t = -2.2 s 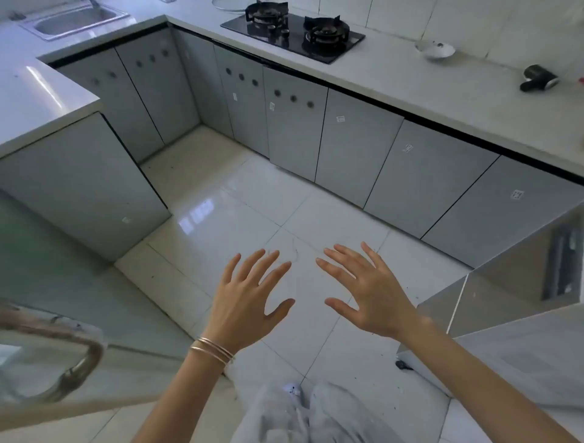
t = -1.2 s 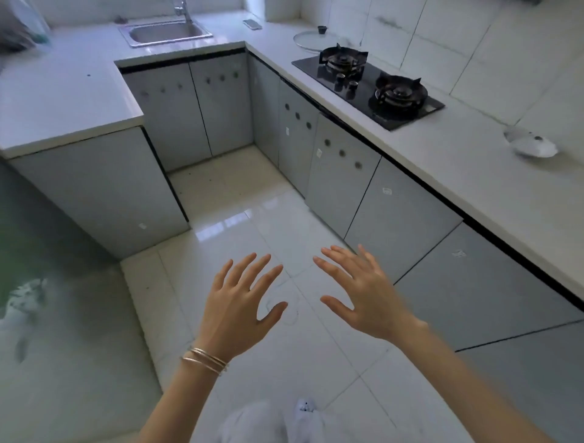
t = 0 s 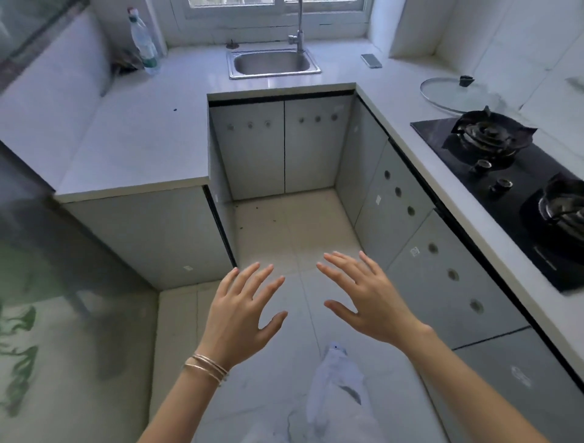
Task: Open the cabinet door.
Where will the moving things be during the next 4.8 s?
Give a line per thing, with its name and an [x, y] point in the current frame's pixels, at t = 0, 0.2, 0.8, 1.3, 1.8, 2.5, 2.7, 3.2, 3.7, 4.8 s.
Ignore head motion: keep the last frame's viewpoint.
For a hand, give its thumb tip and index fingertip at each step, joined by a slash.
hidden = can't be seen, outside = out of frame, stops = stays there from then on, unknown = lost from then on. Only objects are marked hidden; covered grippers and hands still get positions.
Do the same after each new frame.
left hand: [284, 311]/[279, 281] [306, 243]/[297, 220] [310, 176]/[299, 164] [275, 128]/[264, 122] [260, 115]/[247, 113] [254, 112]/[240, 113] [245, 131]/[231, 130] [214, 145]/[203, 135] stops
right hand: [325, 299]/[320, 263] [339, 233]/[329, 204] [330, 160]/[317, 144] [287, 113]/[273, 98] [265, 101]/[248, 94] [250, 100]/[234, 98] [244, 121]/[230, 118] [226, 146]/[214, 140] [218, 146]/[207, 138] [213, 118]/[204, 129]

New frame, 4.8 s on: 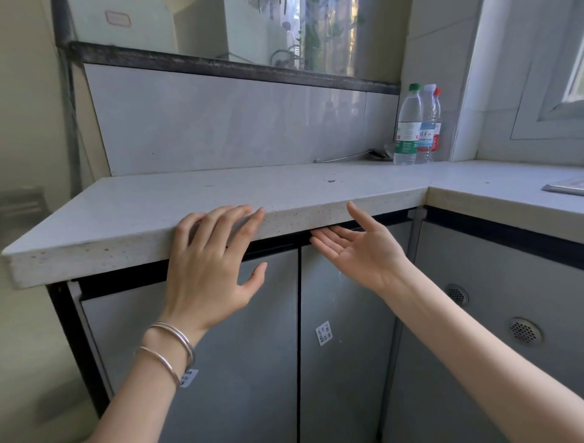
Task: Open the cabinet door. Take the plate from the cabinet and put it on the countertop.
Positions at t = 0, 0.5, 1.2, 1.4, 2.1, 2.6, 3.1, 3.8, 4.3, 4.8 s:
grey cabinet door with black trim, right-hinged: [351, 333] [376, 332] [449, 351] [452, 354] [450, 321] stops
grey cabinet door with black trim, left-hinged: [205, 356] [205, 356] [205, 356] [205, 356] [205, 356] [205, 356] outside outside outside outside
left hand: [259, 257]/[255, 208] [263, 258]/[255, 209] [259, 243]/[242, 199] [258, 249]/[243, 204] [263, 322]/[263, 280] [278, 389]/[268, 337] outside outside [280, 386]/[268, 351] [286, 346]/[274, 327]
right hand: [343, 203]/[320, 225] [380, 231]/[368, 237] [567, 277]/[538, 266] outside/[553, 256] [330, 330]/[325, 280] [317, 324]/[299, 286] outside outside [339, 365]/[325, 344] [321, 323]/[318, 309]

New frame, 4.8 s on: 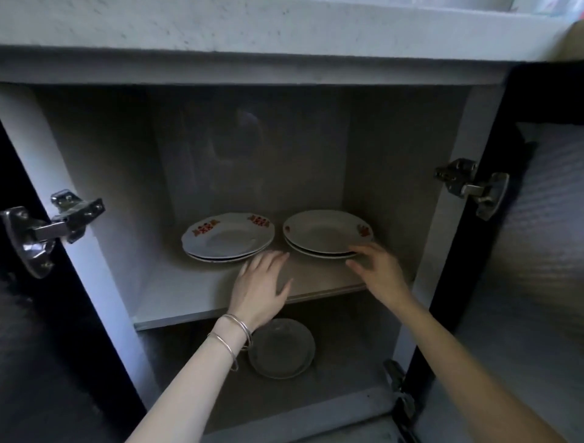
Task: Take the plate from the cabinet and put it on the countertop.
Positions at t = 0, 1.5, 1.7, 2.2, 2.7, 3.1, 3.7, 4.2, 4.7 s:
white plate with red fruit motif: [328, 230] [328, 290] [324, 313] [320, 317] hidden hidden hidden hidden hidden
left hand: [292, 279]/[285, 257] [281, 281]/[282, 273] [271, 309]/[268, 280] [263, 307]/[270, 269] [258, 83]/outside unknown
right hand: [346, 263]/[345, 247] [367, 315]/[363, 310] [365, 363]/[359, 343] [379, 328]/[382, 289] unknown

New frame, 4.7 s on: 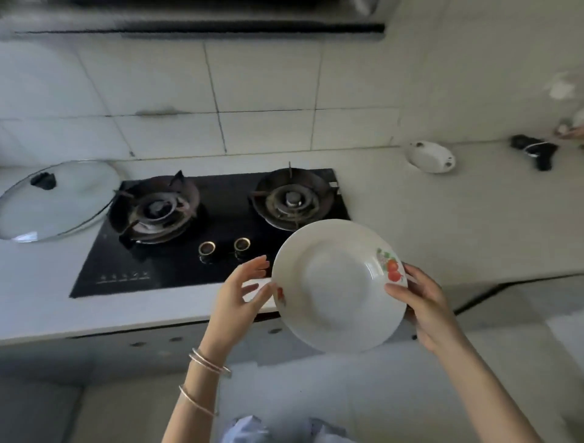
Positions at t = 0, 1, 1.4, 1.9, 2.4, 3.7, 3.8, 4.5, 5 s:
white plate with red fruit motif: [339, 285] [565, 247] outside [521, 171] [468, 153] [440, 149] [448, 145] [523, 132] hidden
left hand: [277, 281]/[269, 258] [502, 197]/[498, 183] [515, 200]/[496, 187] [475, 186]/[453, 180] [461, 179]/[440, 175] [431, 177]/[419, 166] [437, 172]/[421, 163] [486, 223]/[454, 220] [489, 380]/[449, 390]
right hand: [384, 288]/[385, 265] outside outside [549, 176]/[546, 169] [482, 160]/[479, 156] [453, 159]/[451, 154] [458, 155]/[455, 151] [494, 198]/[462, 189] [474, 330]/[437, 326]

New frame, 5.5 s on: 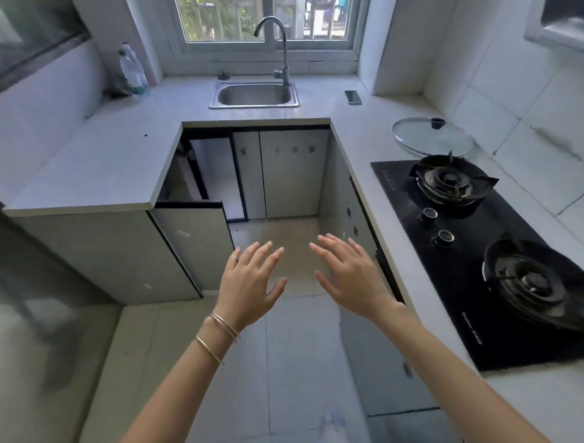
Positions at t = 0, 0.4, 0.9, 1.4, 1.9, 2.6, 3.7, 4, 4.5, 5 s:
white plate with pink and grey flowers: hidden hidden hidden hidden hidden [170, 169] [157, 194] [166, 194] [171, 196] [175, 200]
left hand: [284, 277]/[277, 254] [278, 204]/[270, 191] [266, 172]/[257, 167] [234, 139]/[226, 137] [216, 133]/[206, 136] [197, 180]/[188, 182] [181, 207]/[171, 205] [183, 207]/[172, 204] [178, 209]/[174, 206] [181, 209]/[180, 208]
right hand: [318, 270]/[314, 245] [311, 197]/[306, 183] [292, 161]/[285, 153] [251, 131]/[242, 120] [224, 122]/[213, 117] [200, 174]/[193, 171] [173, 193]/[171, 194] [180, 193]/[177, 196] [187, 191]/[182, 188] [187, 193]/[183, 191]

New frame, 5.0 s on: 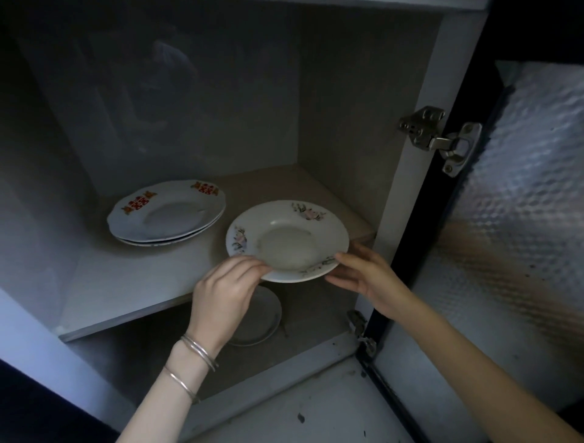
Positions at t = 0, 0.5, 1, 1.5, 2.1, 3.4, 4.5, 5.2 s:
white plate with pink and grey flowers: [287, 240] [291, 247] [363, 243] hidden hidden hidden hidden hidden
left hand: [257, 277]/[267, 269] [251, 313]/[253, 275] [286, 386]/[281, 285] unknown
right hand: [332, 254]/[329, 240] [322, 263]/[330, 243] [426, 275]/[423, 244] unknown

